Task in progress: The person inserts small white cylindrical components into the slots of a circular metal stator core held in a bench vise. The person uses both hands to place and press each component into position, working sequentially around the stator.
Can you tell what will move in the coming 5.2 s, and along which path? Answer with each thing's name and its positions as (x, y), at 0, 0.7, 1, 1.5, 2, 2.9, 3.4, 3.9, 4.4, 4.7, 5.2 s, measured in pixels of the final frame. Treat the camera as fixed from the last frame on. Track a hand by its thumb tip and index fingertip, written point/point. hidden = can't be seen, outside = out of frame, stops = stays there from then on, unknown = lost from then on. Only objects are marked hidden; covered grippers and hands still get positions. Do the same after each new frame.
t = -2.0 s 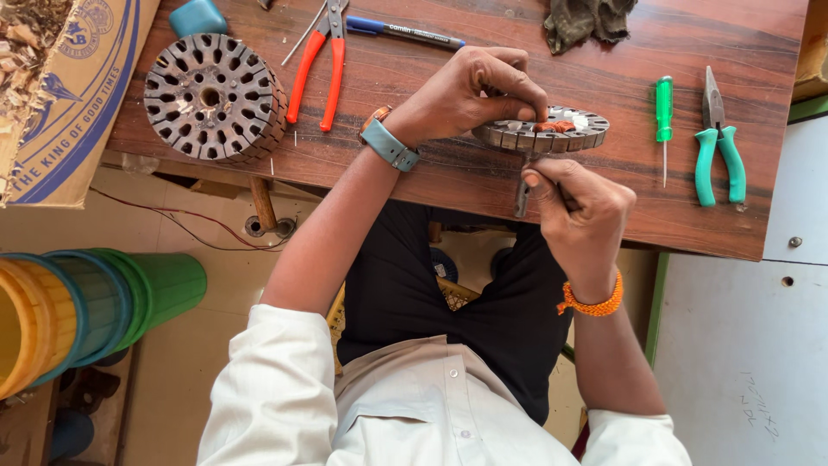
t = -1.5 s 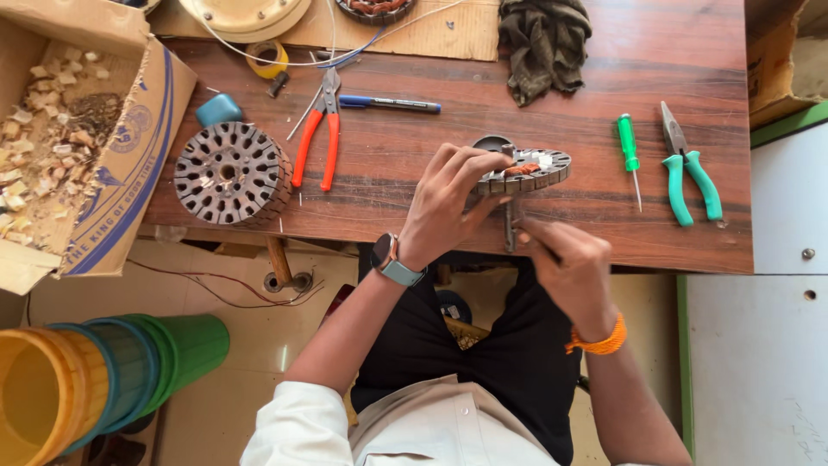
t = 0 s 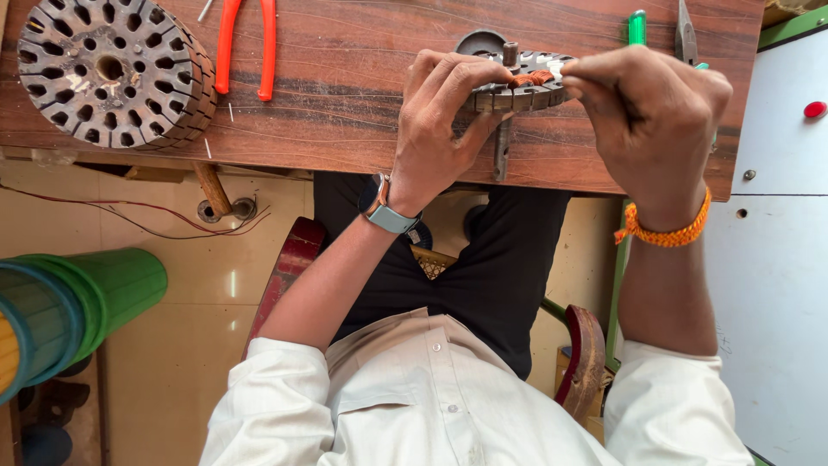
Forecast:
slotted metal stator core on shaft: (510, 83) (523, 76) (515, 78) (521, 75) (527, 78) (516, 82) (528, 79) stops
thin copper wire: (554, 75) (541, 19) (534, 76) (530, 100) (534, 82) (540, 49) (545, 35) (551, 19) (525, 76) (558, 104) (526, 110)
left hand: (506, 110)/(502, 75) (545, 42)/(545, 18) (521, 41)/(535, 39) (531, 53)/(545, 48) (515, 109)/(527, 46) (497, 114)/(505, 72) (541, 61)/(514, 16) (565, 39)/(556, 30) (523, 51)/(525, 33) (524, 46)/(529, 32) (526, 54)/(534, 38)
right hand: (567, 68)/(579, 66) (547, 9)/(574, 8) (553, 88)/(560, 76) (542, 118)/(547, 116) (561, 148)/(556, 141) (552, 34)/(560, 28) outside outside (549, 90)/(555, 81) (585, 99)/(584, 95) (530, 155)/(530, 154)

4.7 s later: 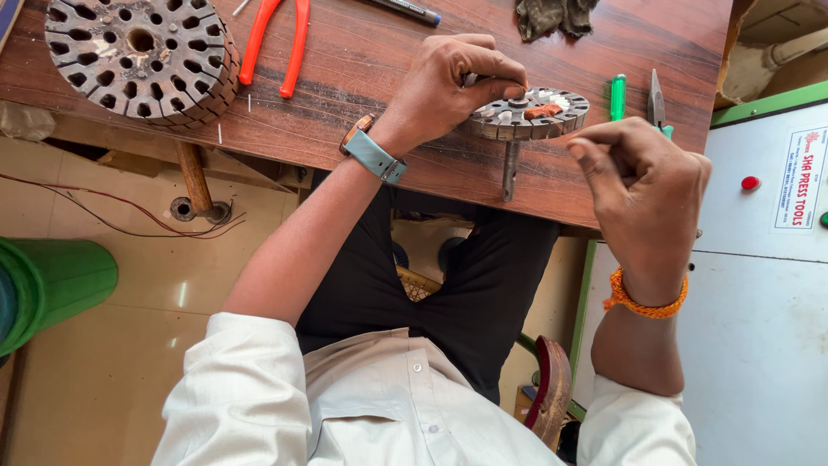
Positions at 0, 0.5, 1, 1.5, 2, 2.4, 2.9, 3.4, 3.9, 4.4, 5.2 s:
thin copper wire: (554, 138) (524, 142) (548, 129) (578, 114) hidden hidden hidden (528, 127) (525, 133) (541, 121) (569, 99)
left hand: (528, 86)/(533, 74) (530, 92)/(538, 80) (525, 138)/(521, 95) (512, 141)/(510, 109) (519, 138)/(514, 102) (520, 137)/(513, 97) (538, 82)/(526, 71) (537, 100)/(542, 86) (535, 104)/(542, 88) (521, 146)/(535, 88) (497, 146)/(514, 113)
right hand: (579, 136)/(579, 133) (523, 182)/(524, 182) (583, 191)/(582, 187) (594, 113)/(597, 103) (616, 136)/(614, 129) (571, 33)/(567, 32) (553, 54)/(566, 54) (540, 134)/(551, 133) (532, 160)/(536, 159) (546, 189)/(538, 183) (586, 86)/(590, 86)

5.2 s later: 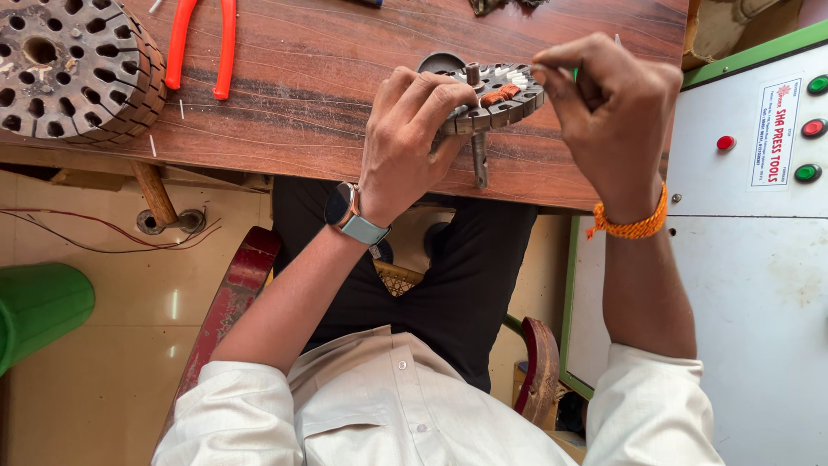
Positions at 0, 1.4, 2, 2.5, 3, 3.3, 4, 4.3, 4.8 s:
thin copper wire: (525, 75) (490, 115) (510, 96) (529, 80) (516, 89) (509, 93) (492, 105) (500, 109) (487, 130)
left hand: (459, 131)/(470, 95) (482, 90)/(490, 81) (483, 127)/(489, 76) (472, 129)/(477, 90) (479, 129)/(482, 93) (511, 70)/(485, 47) (481, 81)/(490, 74) (482, 79)/(490, 71) (485, 75)/(483, 68)
right hand: (542, 60)/(546, 59) (504, 142)/(507, 136) (546, 150)/(543, 146) (539, 74)/(546, 70) (498, 22)/(509, 15) (494, 17)/(505, 10) (508, 122)/(517, 117) (517, 123)/(528, 126) (502, 162)/(496, 163)

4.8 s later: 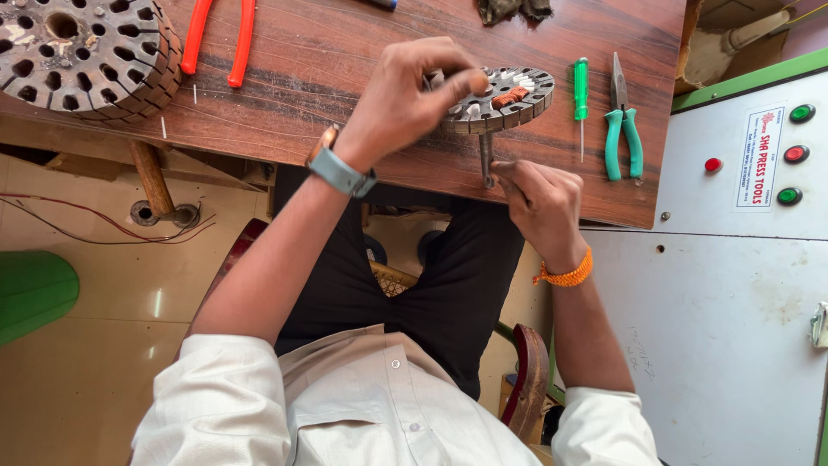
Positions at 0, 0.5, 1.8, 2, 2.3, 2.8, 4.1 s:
slotted metal stator core on shaft: (494, 100) (499, 101) (494, 107) (491, 109) (497, 103) (495, 101) (472, 109)
thin copper wire: (489, 135) hidden hidden (499, 95) (504, 112) hidden (496, 96)
left hand: (490, 80)/(489, 74) (489, 119)/(485, 84) (511, 80)/(492, 61) (502, 81)/(507, 70) (489, 87)/(495, 80) (488, 86)/(493, 82) (442, 129)/(457, 92)
right hand: (503, 166)/(496, 167) (550, 138)/(557, 137) (513, 48)/(530, 48) (509, 90)/(527, 86) (516, 120)/(523, 112) (500, 172)/(487, 167) (517, 93)/(521, 90)

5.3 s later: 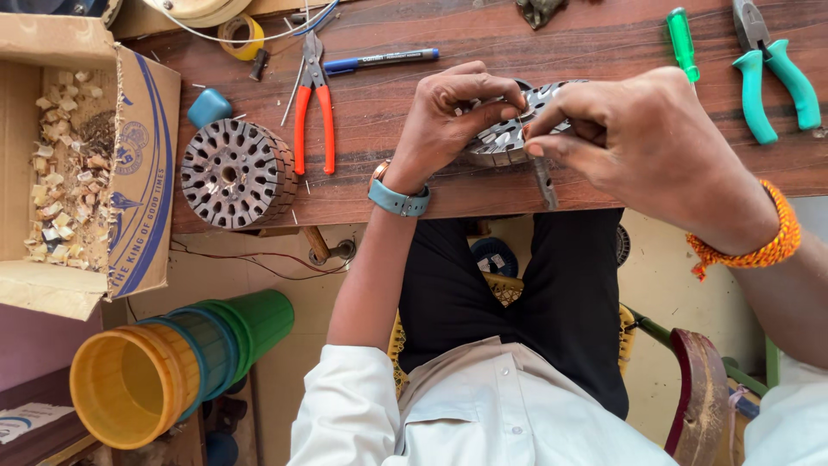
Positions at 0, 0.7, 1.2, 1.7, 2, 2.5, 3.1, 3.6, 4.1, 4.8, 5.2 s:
slotted metal stator core on shaft: (525, 127) (539, 119) (542, 118) (540, 121) (541, 120) (538, 122) (533, 123) (536, 125) (543, 116) (550, 115) (542, 121)
thin copper wire: (524, 127) (531, 134) (536, 137) (543, 130) (548, 126) (558, 116) (551, 117) (546, 117) (546, 138) (560, 122) (570, 111)
left hand: (521, 111)/(526, 95) (520, 110)/(527, 95) (522, 113)/(529, 96) (547, 172)/(521, 92) (528, 144)/(515, 120) (517, 149)/(517, 123) (535, 122)/(516, 111) (534, 105)/(541, 95) (537, 109)/(547, 94) (544, 131)/(526, 108) (553, 159)/(521, 122)
right hand: (534, 145)/(538, 122) (550, 151)/(550, 140) (558, 156)/(557, 151) (582, 190)/(578, 191) (609, 172)/(609, 172) (576, 113)/(577, 106) (541, 68)/(550, 61) (555, 115)/(563, 105) (551, 167)/(556, 160) (651, 129)/(659, 127) (590, 101)/(599, 101)

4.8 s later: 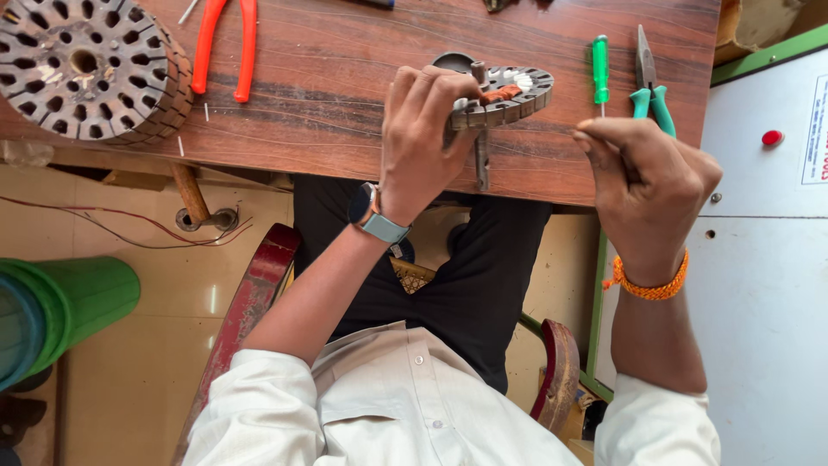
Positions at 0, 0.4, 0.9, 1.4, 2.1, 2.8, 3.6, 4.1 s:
thin copper wire: (508, 102) (521, 92) (515, 89) (523, 119) (538, 112) hidden hidden (511, 107)
left hand: (483, 114)/(476, 83) (492, 139)/(472, 93) (504, 128)/(476, 93) (508, 123)/(478, 89) (508, 122)/(477, 91) (502, 68)/(486, 34) (532, 66)/(529, 60) (505, 78)/(508, 60)
right hand: (582, 127)/(589, 125) (540, 87)/(549, 87) (529, 81)/(540, 81) (539, 110)/(549, 107) (556, 97)/(572, 106) (498, 37)/(510, 30) (507, 53)/(518, 53) (527, 120)/(529, 117)

